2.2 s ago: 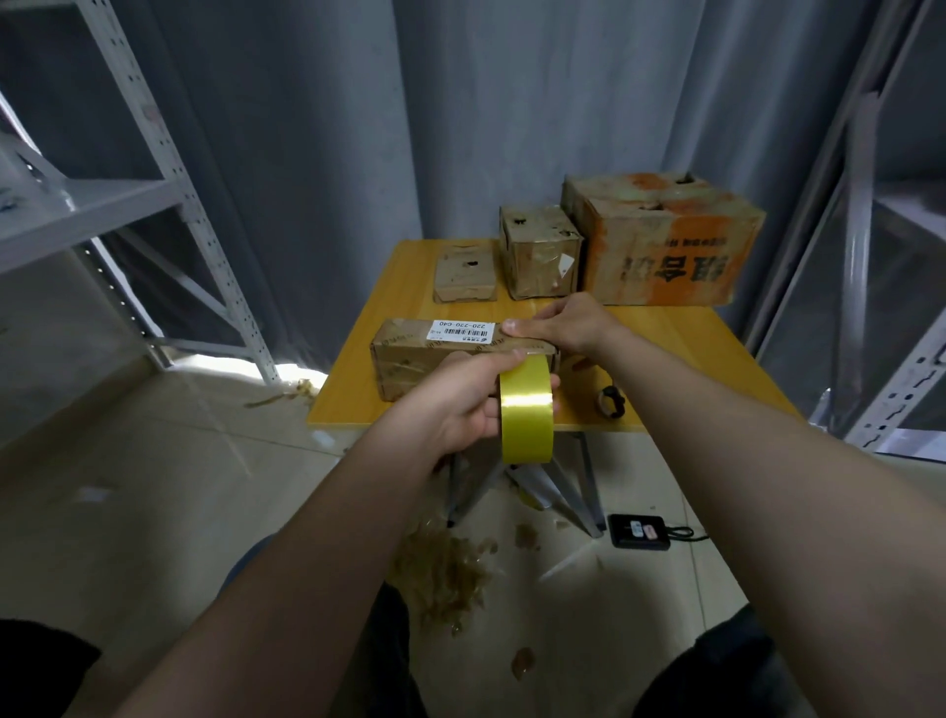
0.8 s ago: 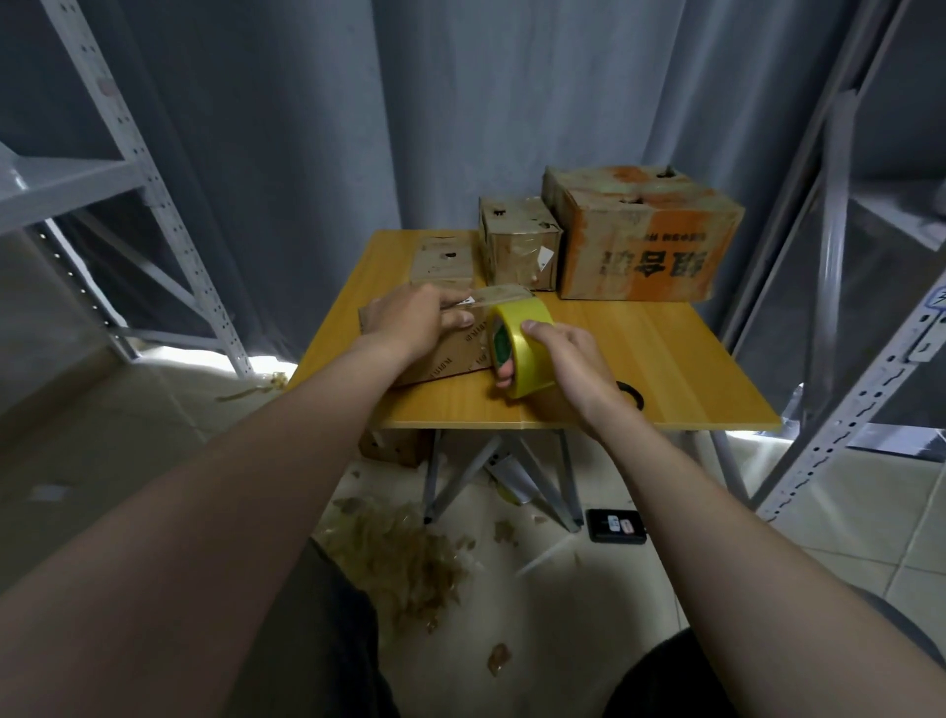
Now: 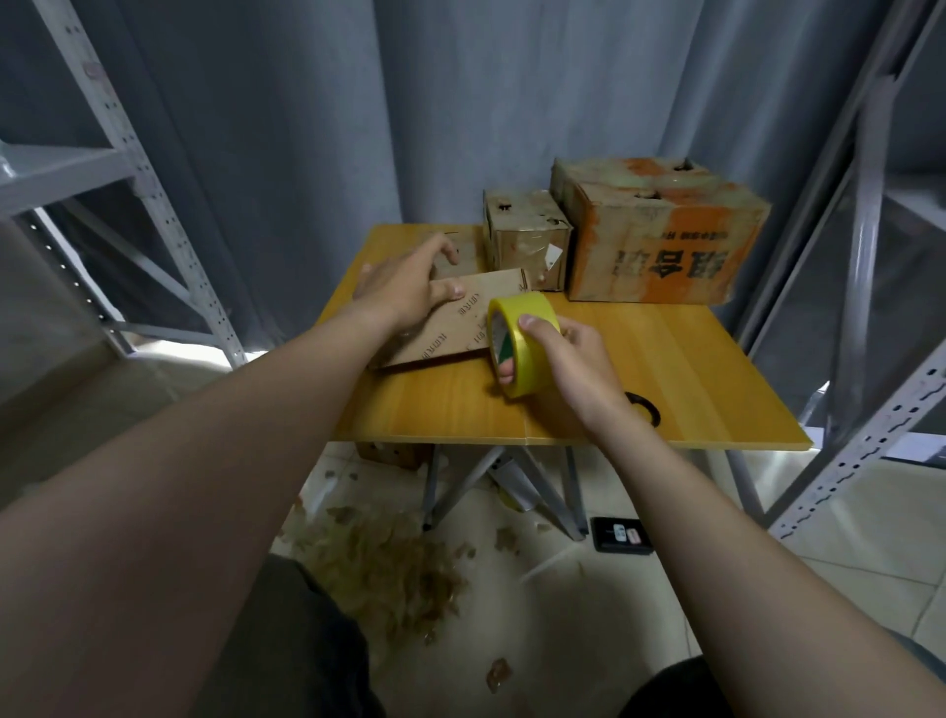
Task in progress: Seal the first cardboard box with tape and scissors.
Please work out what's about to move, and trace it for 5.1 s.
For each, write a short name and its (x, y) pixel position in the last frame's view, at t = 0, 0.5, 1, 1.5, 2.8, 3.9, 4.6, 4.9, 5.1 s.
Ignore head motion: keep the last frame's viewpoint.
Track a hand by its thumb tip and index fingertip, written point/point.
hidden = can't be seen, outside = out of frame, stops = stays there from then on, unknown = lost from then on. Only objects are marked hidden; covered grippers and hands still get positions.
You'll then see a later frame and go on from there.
long cardboard box with white label: (448, 315) (438, 304) (447, 307) (444, 328) (427, 328) stops
yellow tape roll: (522, 343) (511, 310) (514, 355) (518, 360) (492, 268) (497, 318) (505, 348) (500, 324) (498, 320)
left hand: (464, 283)/(456, 264) (468, 350)/(459, 267) (468, 337)/(456, 271) (472, 343)/(453, 291) (448, 291)/(438, 296) (466, 304)/(457, 273) (464, 299)/(461, 276) (461, 290)/(455, 302) (461, 287)/(445, 283)
right hand: (523, 318)/(513, 332) (508, 272)/(492, 304) (508, 308)/(507, 345) (501, 306)/(508, 343) (494, 208)/(485, 257) (496, 267)/(494, 302) (499, 293)/(500, 329) (495, 288)/(486, 313) (494, 284)/(486, 305)

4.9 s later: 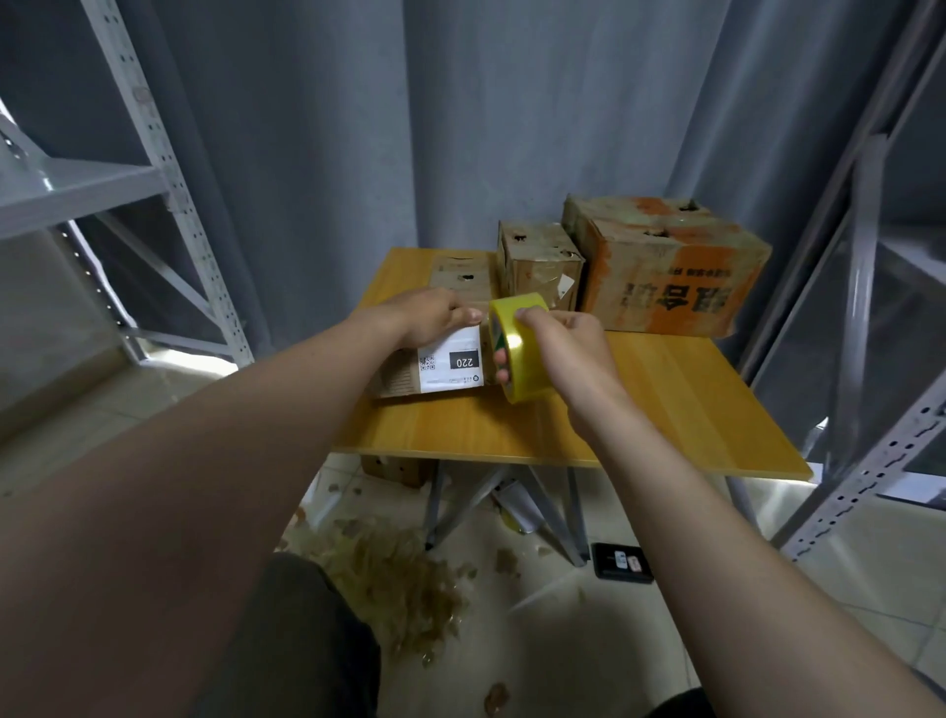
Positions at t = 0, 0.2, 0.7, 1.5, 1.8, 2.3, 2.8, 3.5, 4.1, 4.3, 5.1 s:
long cardboard box with white label: (446, 352) (446, 347) (448, 349) (444, 366) (446, 386) (450, 396) stops
yellow tape roll: (520, 346) (518, 343) (502, 308) (516, 404) (516, 447) (506, 524) (498, 513) (502, 520) (499, 520) stops
black-handled scissors: (632, 428) (632, 428) (632, 428) (632, 428) (632, 428) (632, 428) (632, 428) (630, 426) (581, 395) (566, 429) (600, 483)
left hand: (481, 314)/(473, 324) (480, 310)/(466, 306) (467, 376)/(457, 338) (474, 391)/(467, 355) (472, 415)/(471, 367) (472, 424)/(476, 359) (452, 408)/(442, 385) (521, 459)/(522, 463) (523, 454)/(520, 463) (522, 458)/(520, 466) (522, 464)/(518, 469)
right hand: (518, 313)/(508, 336) (516, 309)/(508, 328) (512, 255)/(502, 313) (510, 351)/(509, 384) (509, 400)/(497, 418) (513, 472)/(491, 500) (503, 460)/(486, 471) (612, 419)/(622, 432) (580, 404)/(607, 418) (563, 458)/(570, 453) (614, 519)/(613, 503)

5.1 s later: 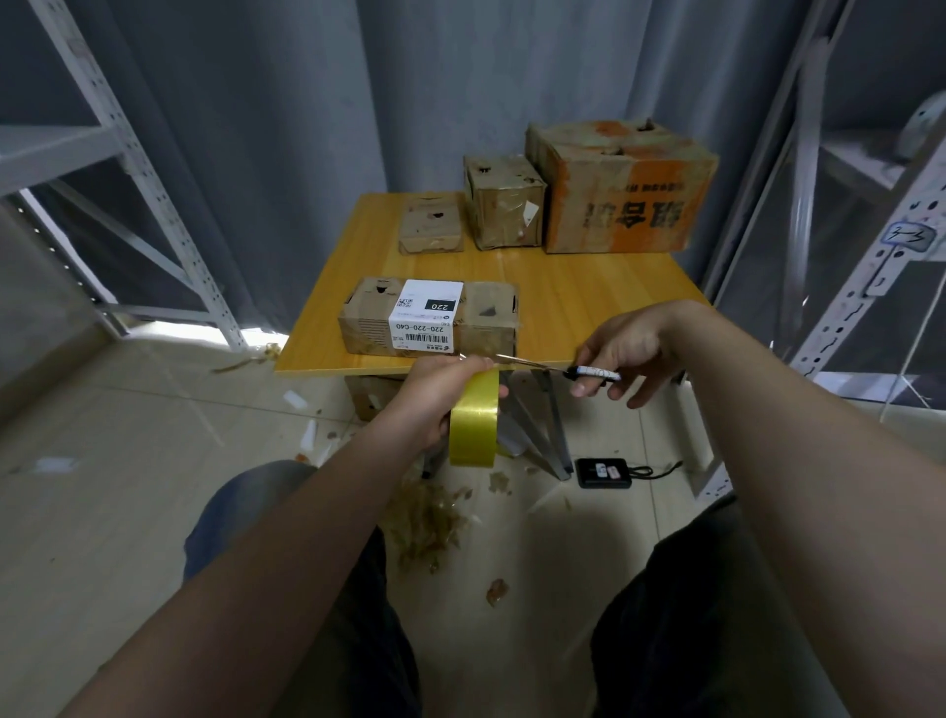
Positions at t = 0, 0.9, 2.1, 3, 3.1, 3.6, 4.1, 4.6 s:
yellow tape roll: (475, 417) (473, 417) (479, 423) (502, 459) (504, 457) (488, 457) (460, 258) (481, 259)
black-handled scissors: (562, 369) (527, 362) (508, 371) (529, 275) (563, 300) (564, 331) stops
left hand: (494, 363)/(492, 371) (492, 360)/(493, 365) (493, 367)/(494, 374) (533, 402)/(531, 415) (534, 399)/(530, 416) (515, 395)/(514, 407) (457, 220)/(455, 195) (478, 210)/(446, 176)
right hand: (577, 401)/(578, 393) (533, 378)/(543, 378) (518, 398)/(526, 392) (510, 278)/(518, 290) (537, 298)/(570, 315) (553, 336)/(581, 332) (502, 144)/(480, 168) (478, 177)/(484, 183)

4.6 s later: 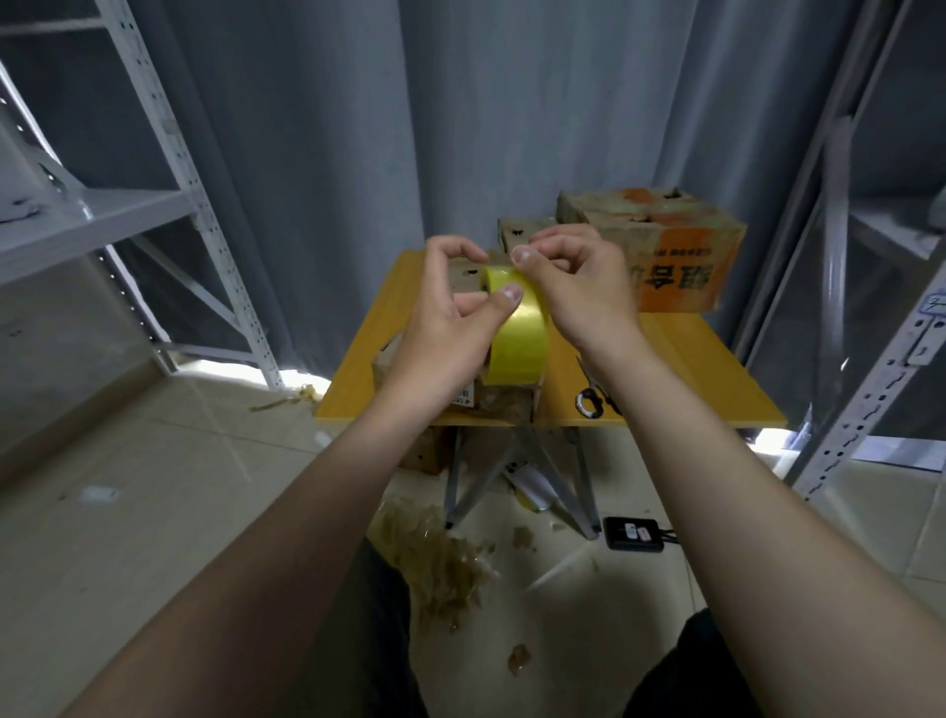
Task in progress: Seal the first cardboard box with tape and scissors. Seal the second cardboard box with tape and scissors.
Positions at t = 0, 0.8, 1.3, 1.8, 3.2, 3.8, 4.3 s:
long cardboard box with white label: (461, 378) (461, 378) (461, 378) (489, 306) (500, 285) (532, 291) (530, 288)
yellow tape roll: (516, 326) (600, 266) (646, 333) stops
left hand: (515, 285)/(487, 255) (606, 249)/(569, 250) (545, 368)/(560, 313) (516, 321)/(492, 286) (521, 276)/(496, 226) (567, 300)/(534, 246) (528, 281)/(502, 232)
right hand: (515, 252)/(521, 258) (609, 259)/(663, 221) (635, 337)/(634, 307) (579, 240)/(561, 268) (567, 217)/(539, 240) (628, 214)/(583, 249) (613, 218)/(583, 254)

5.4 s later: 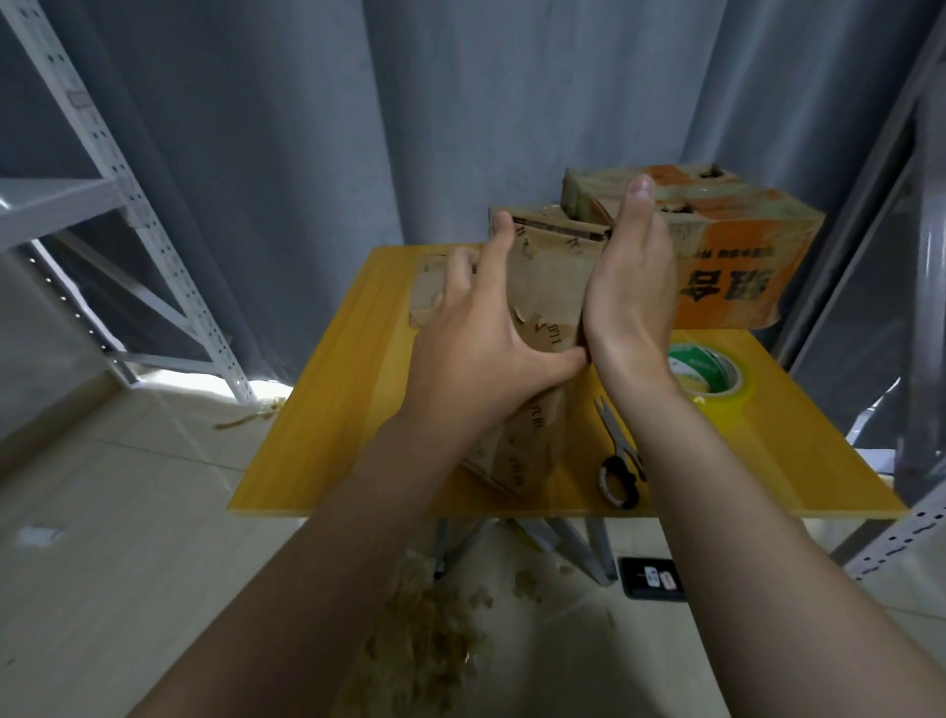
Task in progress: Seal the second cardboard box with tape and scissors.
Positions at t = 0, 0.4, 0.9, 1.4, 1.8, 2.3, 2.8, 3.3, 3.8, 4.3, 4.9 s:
long cardboard box with white label: (535, 343) (540, 357) (522, 331) (519, 337) (503, 355) (493, 336) (470, 336) (453, 407) (435, 402) stops
yellow tape roll: (704, 385) (704, 385) (704, 385) (704, 385) (704, 385) (704, 385) (704, 385) (704, 385) (669, 365) (515, 307) (507, 392)
left hand: (590, 348)/(499, 210) (582, 364)/(508, 220) (511, 307)/(478, 247) (508, 306)/(475, 224) (469, 301)/(463, 238) (465, 328)/(458, 290) (449, 322)/(393, 300) (466, 450)/(469, 354) (514, 404)/(484, 329) (546, 322)/(519, 296) (551, 333)/(513, 359)
right hand: (647, 180)/(595, 209) (663, 202)/(644, 280) (590, 200)/(539, 242) (589, 177)/(584, 218) (575, 205)/(585, 250) (573, 223)/(566, 255) (492, 343)/(488, 307) (540, 341)/(529, 322) (663, 355)/(642, 303) (525, 248)/(548, 184) (525, 248)/(536, 259)

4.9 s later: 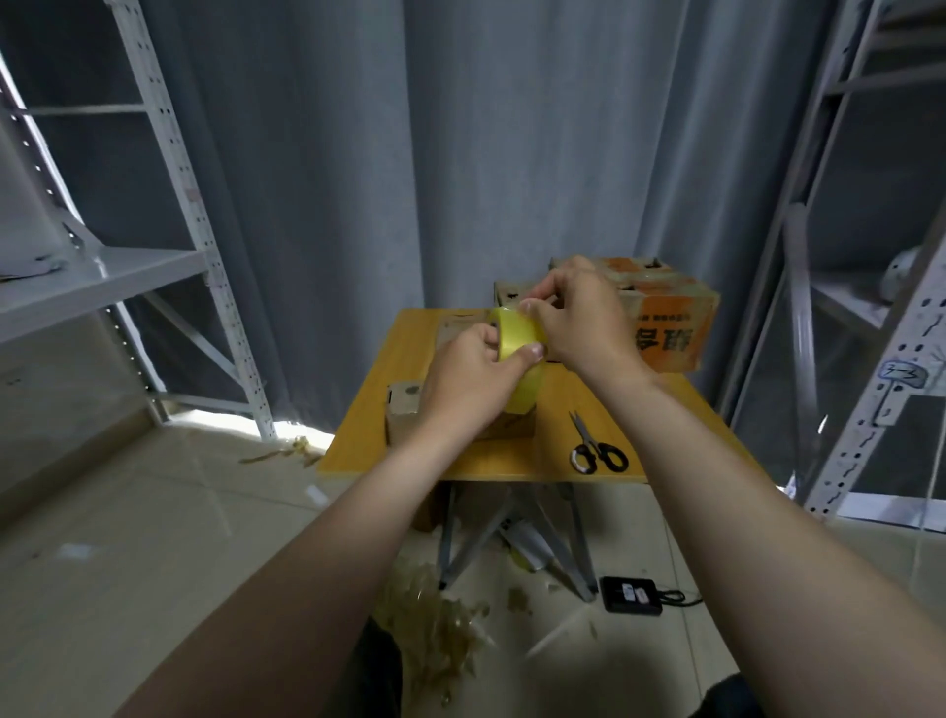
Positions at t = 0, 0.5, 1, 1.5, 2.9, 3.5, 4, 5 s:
yellow tape roll: (517, 358) (505, 387) (527, 413) (516, 461) (520, 461) (523, 458) (525, 471) (500, 524)
left hand: (537, 339)/(519, 353) (526, 343)/(507, 379) (539, 384)/(551, 422) (557, 407)/(532, 449) (535, 428)/(530, 449) (534, 428)/(535, 445) (540, 441)/(538, 462) (517, 481)/(512, 494)
right hand: (525, 301)/(531, 306) (519, 299)/(522, 309) (539, 302)/(540, 310) (502, 307)/(510, 316) (495, 355)/(499, 353) (499, 363)/(502, 363) (497, 370)/(502, 374) (487, 394)/(491, 398)

